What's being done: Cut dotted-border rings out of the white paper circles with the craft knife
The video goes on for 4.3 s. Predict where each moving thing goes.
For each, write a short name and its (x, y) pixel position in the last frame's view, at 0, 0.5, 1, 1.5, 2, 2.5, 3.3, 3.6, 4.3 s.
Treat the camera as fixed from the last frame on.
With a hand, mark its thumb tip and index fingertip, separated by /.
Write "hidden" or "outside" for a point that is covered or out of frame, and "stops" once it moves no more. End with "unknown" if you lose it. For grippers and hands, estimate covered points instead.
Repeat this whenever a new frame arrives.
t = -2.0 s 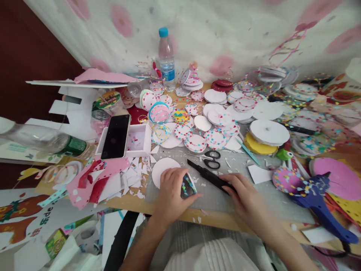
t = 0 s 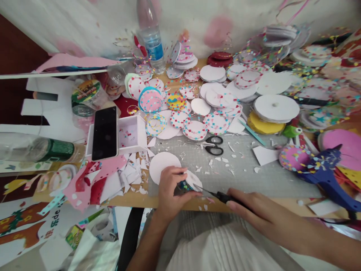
small white and blue decorated paper disc stack: (189, 183) (190, 182) (190, 182) (195, 183) (195, 183) (194, 182) (191, 182) (191, 180) (199, 186)
black craft knife: (227, 199) (225, 197) (222, 194) (231, 190) (229, 192) (227, 190) (224, 189) (226, 190) (243, 204)
left hand: (201, 193)/(188, 177) (200, 193)/(188, 177) (199, 190)/(188, 176) (203, 189)/(194, 176) (203, 189)/(195, 177) (200, 188)/(193, 176) (199, 187)/(190, 175) (199, 186)/(189, 174) (208, 189)/(198, 177)
right hand: (229, 204)/(225, 207) (228, 202)/(227, 210) (227, 200)/(226, 213) (239, 202)/(236, 210) (234, 200)/(235, 212) unknown

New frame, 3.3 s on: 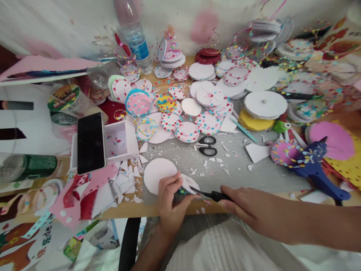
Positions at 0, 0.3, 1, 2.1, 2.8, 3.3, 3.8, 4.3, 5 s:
small white and blue decorated paper disc stack: (187, 187) (186, 186) (195, 191) (192, 188) (192, 186) (199, 189) (199, 188) (194, 188) (190, 182)
black craft knife: (219, 196) (218, 195) (228, 200) (222, 194) (222, 195) (232, 197) (227, 191) (222, 187) (224, 194)
left hand: (195, 192)/(184, 181) (195, 191)/(184, 181) (204, 194)/(193, 183) (200, 193)/(189, 180) (198, 190)/(186, 178) (207, 191)/(198, 183) (207, 192)/(196, 183) (204, 192)/(192, 184) (205, 193)/(183, 165)
right hand: (219, 198)/(221, 205) (219, 198)/(217, 200) (232, 205)/(231, 213) (223, 199)/(223, 200) (223, 199)/(226, 206) (235, 201)/(237, 212) unknown

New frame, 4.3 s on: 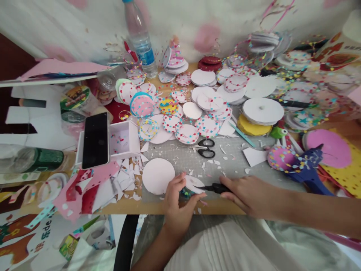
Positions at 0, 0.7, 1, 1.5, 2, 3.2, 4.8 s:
small white and blue decorated paper disc stack: (191, 187) (187, 181) (185, 180) (187, 183) (188, 185) (185, 153) (179, 179)
black craft knife: (219, 188) (220, 194) (219, 201) (223, 201) (227, 203) (240, 184) (243, 185)
left hand: (200, 192)/(189, 183) (201, 192)/(181, 165) (206, 196)/(178, 163) (201, 198)/(183, 166) (199, 202)/(184, 169) (183, 164)/(197, 160) (181, 191)/(192, 166)
right hand: (220, 191)/(223, 191) (219, 198)/(221, 203) (217, 209)/(220, 209) (222, 212)/(224, 210) (231, 216)/(226, 211) (244, 194)/(235, 183) (243, 184)/(233, 176)

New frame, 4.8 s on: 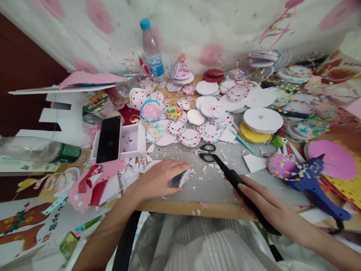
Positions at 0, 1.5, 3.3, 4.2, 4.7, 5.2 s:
small white and blue decorated paper disc stack: (180, 178) (188, 183) (193, 183) (189, 182) stops
black craft knife: (241, 188) (221, 208) (220, 185) (215, 188) (214, 184) (214, 184)
left hand: (182, 190)/(194, 167) (197, 190)/(187, 176) (201, 184)/(191, 172) (196, 184)/(184, 173) stops
right hand: (240, 186)/(233, 180) (219, 211)/(218, 217) (217, 187)/(229, 203) (214, 192)/(217, 194) (213, 188)/(216, 189) (214, 188)/(216, 188)

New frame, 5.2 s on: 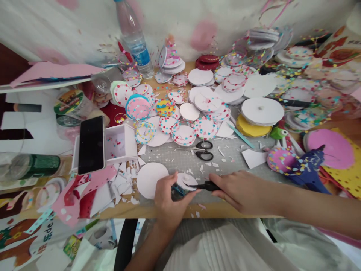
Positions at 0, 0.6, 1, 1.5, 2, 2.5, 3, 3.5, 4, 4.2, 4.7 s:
small white and blue decorated paper disc stack: (184, 184) (183, 183) (188, 188) (186, 194) (187, 192) (185, 189) (190, 190) (191, 192) (189, 189) stops
black craft knife: (212, 186) (211, 188) (218, 198) (227, 206) (223, 202) (215, 194) (221, 198) (220, 199) (218, 190) (217, 189) (214, 187)
left hand: (194, 188)/(179, 178) (190, 186)/(177, 176) (194, 189)/(183, 182) (195, 198)/(184, 180) (196, 195)/(186, 175) (193, 193)/(182, 174) (197, 193)/(186, 177) (196, 193)/(186, 179) (196, 191)/(186, 177) (195, 189)/(185, 176) (194, 188)/(184, 174)
right hand: (213, 191)/(214, 189) (210, 193)/(213, 194) (216, 204)/(221, 208) (226, 214)/(231, 214) (223, 210)/(228, 212) (215, 201)/(218, 199) (220, 202)/(224, 207) (221, 206)/(223, 205) (218, 196)/(221, 196) (218, 194)/(220, 193) (214, 191)/(215, 190)

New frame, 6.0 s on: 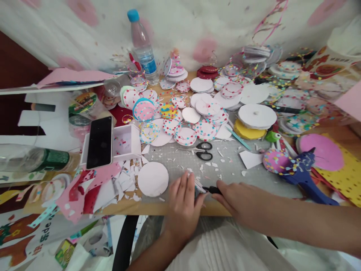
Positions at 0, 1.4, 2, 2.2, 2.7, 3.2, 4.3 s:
small white and blue decorated paper disc stack: (197, 187) (155, 184) (193, 190) (194, 189) (187, 179) (183, 159) (188, 160)
black craft knife: (214, 190) (242, 203) (210, 174) (212, 170) (218, 176) (228, 177) (218, 169)
left hand: (201, 191)/(194, 175) (165, 184)/(159, 163) (188, 169)/(200, 175) (191, 172)/(201, 176) (187, 186)/(193, 165) (177, 169)/(196, 163) (184, 162)/(186, 159)
right hand: (214, 193)/(219, 197) (244, 216)/(233, 201) (196, 195)/(200, 180) (198, 189)/(201, 177) (207, 188)/(205, 172) (223, 181)/(220, 178) (220, 173)/(220, 175)

